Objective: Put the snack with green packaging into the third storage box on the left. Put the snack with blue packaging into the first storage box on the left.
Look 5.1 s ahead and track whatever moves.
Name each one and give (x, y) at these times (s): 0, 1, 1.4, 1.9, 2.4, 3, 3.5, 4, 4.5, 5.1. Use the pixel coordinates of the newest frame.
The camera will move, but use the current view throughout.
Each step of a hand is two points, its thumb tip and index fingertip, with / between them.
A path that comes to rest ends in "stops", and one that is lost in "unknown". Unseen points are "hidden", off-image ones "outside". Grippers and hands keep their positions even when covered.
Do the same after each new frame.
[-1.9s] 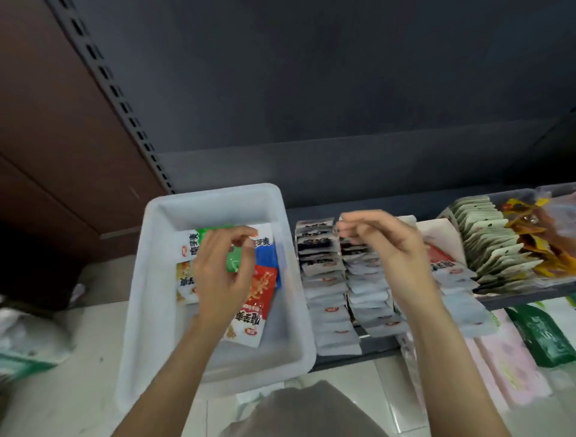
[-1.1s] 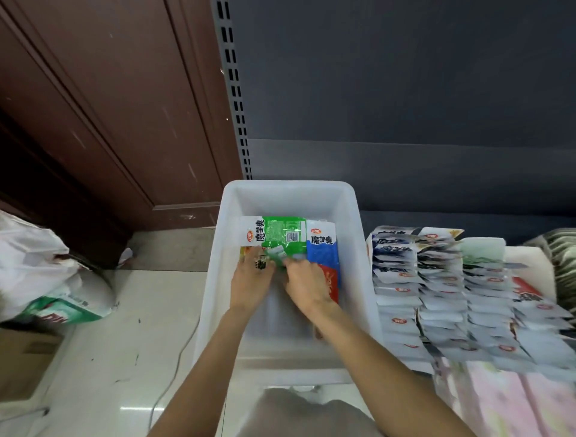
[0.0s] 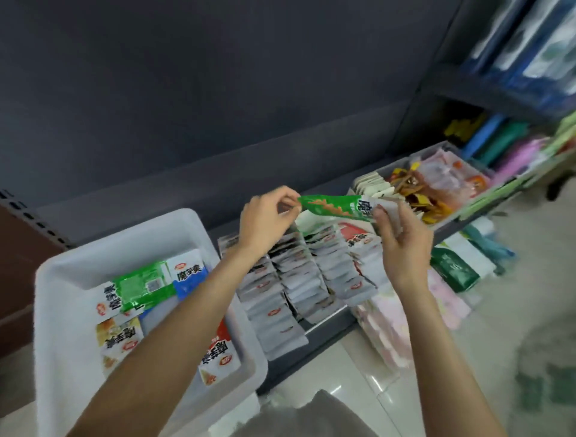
green snack packet: (347, 207) (321, 218) (313, 221) stops
blue snack packet: (190, 277) (190, 277) (190, 277) (182, 275) (165, 249) (296, 194) (234, 238) stops
green snack packet: (144, 285) (144, 285) (144, 285) (144, 285) (144, 285) (144, 285) (144, 285) (144, 285) (145, 286) (137, 294)
left hand: (299, 208)/(302, 201) (231, 225)/(233, 212) (132, 322)/(128, 299) (141, 315)/(130, 289) (115, 278)/(143, 268) (232, 240)/(225, 221) (240, 263)/(248, 245) (180, 285)/(184, 269) (135, 345)/(125, 333) (134, 316)/(132, 302)
right hand: (380, 208)/(377, 216) (301, 216)/(286, 204) (160, 285)/(159, 276) (178, 298)/(179, 279) (174, 241)/(182, 231) (315, 193)/(319, 185) (241, 231)/(239, 226) (210, 234)/(201, 232) (158, 315)/(142, 292) (162, 300)/(149, 298)

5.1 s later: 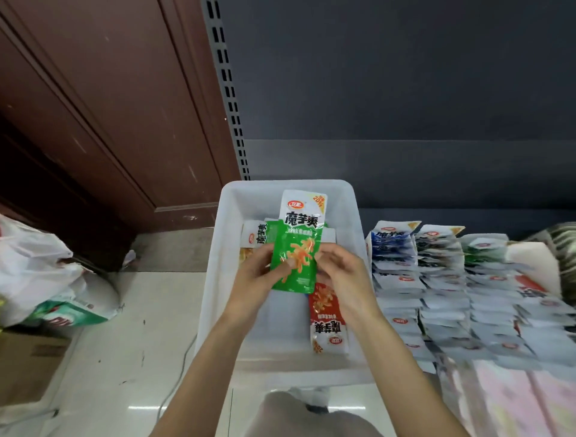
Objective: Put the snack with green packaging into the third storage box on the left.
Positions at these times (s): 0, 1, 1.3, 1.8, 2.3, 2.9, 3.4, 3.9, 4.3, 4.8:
green snack packet: (298, 241) (573, 220) (488, 247) (484, 247) (484, 247) (484, 247) (484, 247) (484, 247) hidden hidden
green snack packet: hidden (285, 236) (285, 236) (285, 236) (285, 236) (279, 242) (317, 237) (556, 225) outside (481, 246)
left hand: (294, 259)/(293, 246) (500, 276)/(501, 249) (486, 275)/(485, 276) (469, 256)/(472, 243) (265, 268)/(257, 250) (266, 268)/(263, 250) (291, 255)/(290, 243) (433, 215)/(442, 208) (511, 265)/(506, 241) (501, 275)/(491, 273)
right hand: (314, 256)/(307, 250) outside (511, 240)/(506, 240) (505, 240)/(498, 225) (298, 248)/(286, 238) (290, 240)/(280, 237) (326, 239)/(331, 220) outside outside (500, 240)/(478, 238)

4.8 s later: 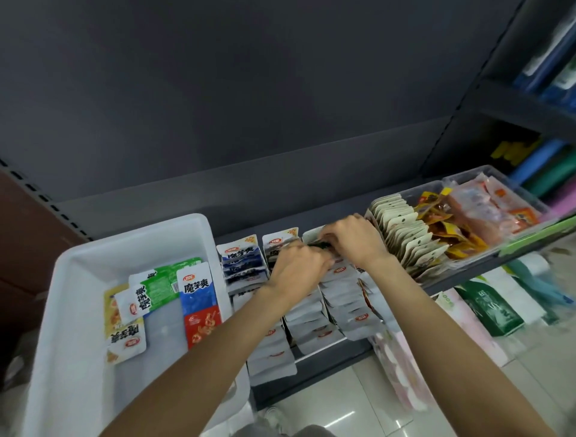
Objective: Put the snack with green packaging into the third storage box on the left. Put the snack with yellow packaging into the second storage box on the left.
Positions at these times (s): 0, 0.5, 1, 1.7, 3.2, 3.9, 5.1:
green snack packet: (320, 239) (306, 244) (306, 244) (306, 244) hidden hidden hidden
green snack packet: (148, 296) (148, 296) (141, 298) (138, 284) (319, 231) (313, 239) (313, 239)
yellow snack packet: (124, 325) (124, 325) (124, 325) (124, 325) (124, 325) (124, 325) (166, 321)
left hand: (333, 260)/(329, 261) (184, 266)/(189, 254) (138, 341)/(134, 315) (120, 310)/(125, 297) (336, 259)/(331, 238) (214, 258)/(217, 256) (147, 321)/(147, 312)
right hand: (329, 229)/(317, 233) (304, 233)/(294, 218) (164, 300)/(147, 281) (154, 283)/(147, 277) (328, 221)/(325, 222) (271, 230)/(260, 220) (162, 290)/(158, 276)

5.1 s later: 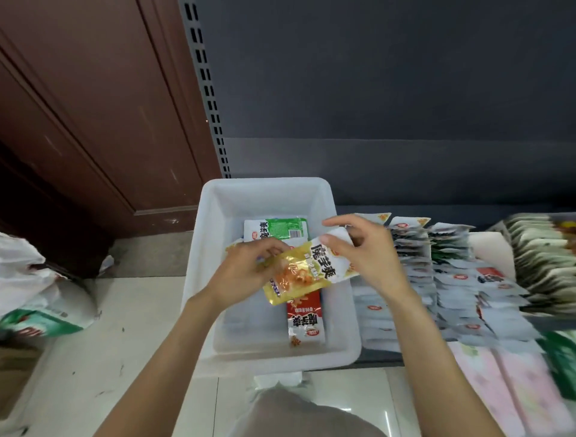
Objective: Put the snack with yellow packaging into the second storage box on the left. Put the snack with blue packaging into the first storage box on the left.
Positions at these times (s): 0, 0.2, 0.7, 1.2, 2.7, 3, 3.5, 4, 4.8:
yellow snack packet: (309, 266) (365, 255) (549, 213) (429, 215) (407, 229) stops
blue snack packet: (294, 256) (294, 256) (294, 256) (294, 256) (276, 261) (278, 223) (292, 216) (440, 223) (373, 212)
left hand: (288, 261)/(292, 253) (342, 244)/(346, 239) (431, 264)/(415, 211) (407, 255)/(406, 247) (260, 268)/(256, 250) (262, 249)/(258, 232) (288, 229)/(286, 226) (341, 223)/(351, 218) (359, 242)/(375, 235)
right hand: (319, 238)/(321, 225) (388, 250)/(385, 238) outside (455, 198)/(444, 195) (288, 255)/(288, 239) (291, 217)/(292, 211) (322, 205)/(337, 191) (466, 224)/(475, 223) (384, 200)/(385, 195)

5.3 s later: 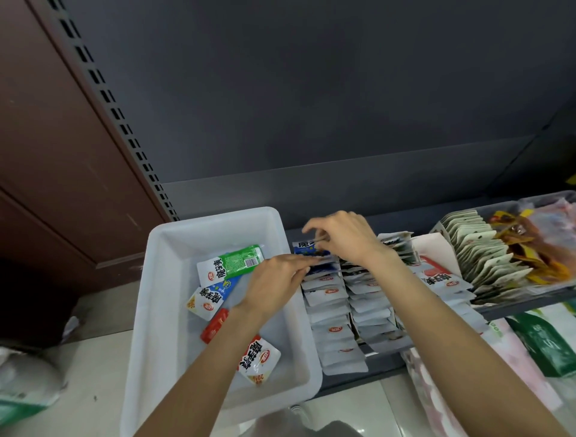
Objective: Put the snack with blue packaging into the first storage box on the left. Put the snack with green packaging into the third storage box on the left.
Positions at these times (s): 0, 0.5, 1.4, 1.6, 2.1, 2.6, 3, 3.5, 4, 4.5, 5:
green snack packet: (230, 265) (230, 265) (225, 255) (230, 261) (385, 268) (472, 211) (400, 230) (393, 241) stops
blue snack packet: (212, 296) (212, 296) (212, 296) (212, 296) (212, 296) (212, 296) (212, 296) (212, 296) (212, 296) (219, 280) (228, 249)
left hand: (306, 266)/(320, 255) (292, 261)/(297, 248) (204, 277)/(208, 277) (214, 273)/(217, 261) (326, 259)/(335, 245) (409, 274)/(398, 230) (401, 261)/(405, 242) (400, 267)/(401, 246) (217, 295)/(196, 275) (208, 288)/(206, 281) (228, 268)/(227, 269)
right hand: (317, 238)/(303, 229) (311, 243)/(307, 234) (239, 254)/(236, 253) (238, 264)/(239, 245) (410, 269)/(411, 260) (504, 211)/(508, 205) (407, 222)/(406, 222) (393, 230)/(389, 223) (238, 288)/(229, 276) (220, 293)/(223, 278) (247, 258)/(247, 257)

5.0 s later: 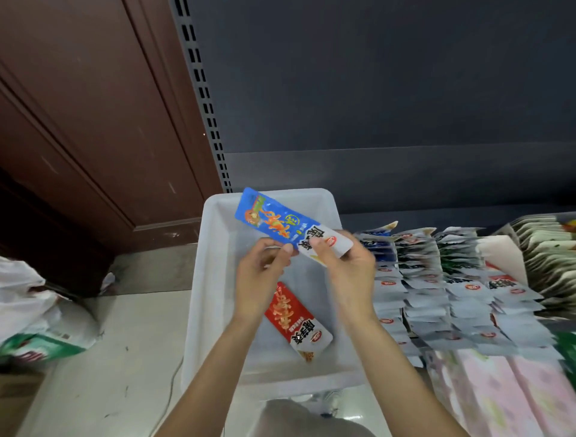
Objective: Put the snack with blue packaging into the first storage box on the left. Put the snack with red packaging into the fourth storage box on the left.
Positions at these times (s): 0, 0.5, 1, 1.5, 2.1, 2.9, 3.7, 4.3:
blue snack packet: (292, 227) (518, 229) (438, 227) (433, 210) (374, 228) stops
red snack packet: (296, 321) (296, 321) (296, 321) (296, 321) (296, 321) (296, 321) (324, 277) outside
left hand: (289, 246)/(288, 247) (430, 260)/(425, 239) (404, 276)/(413, 265) (402, 242)/(393, 233) (362, 244)/(355, 205) (281, 277)/(267, 254) (297, 257)/(299, 257) (520, 302)/(518, 301)
right hand: (313, 238)/(316, 237) (556, 232)/(564, 227) (465, 220)/(447, 209) (459, 194)/(447, 188) (389, 215)/(374, 214) (332, 263)/(323, 259) (352, 282)/(355, 274) outside

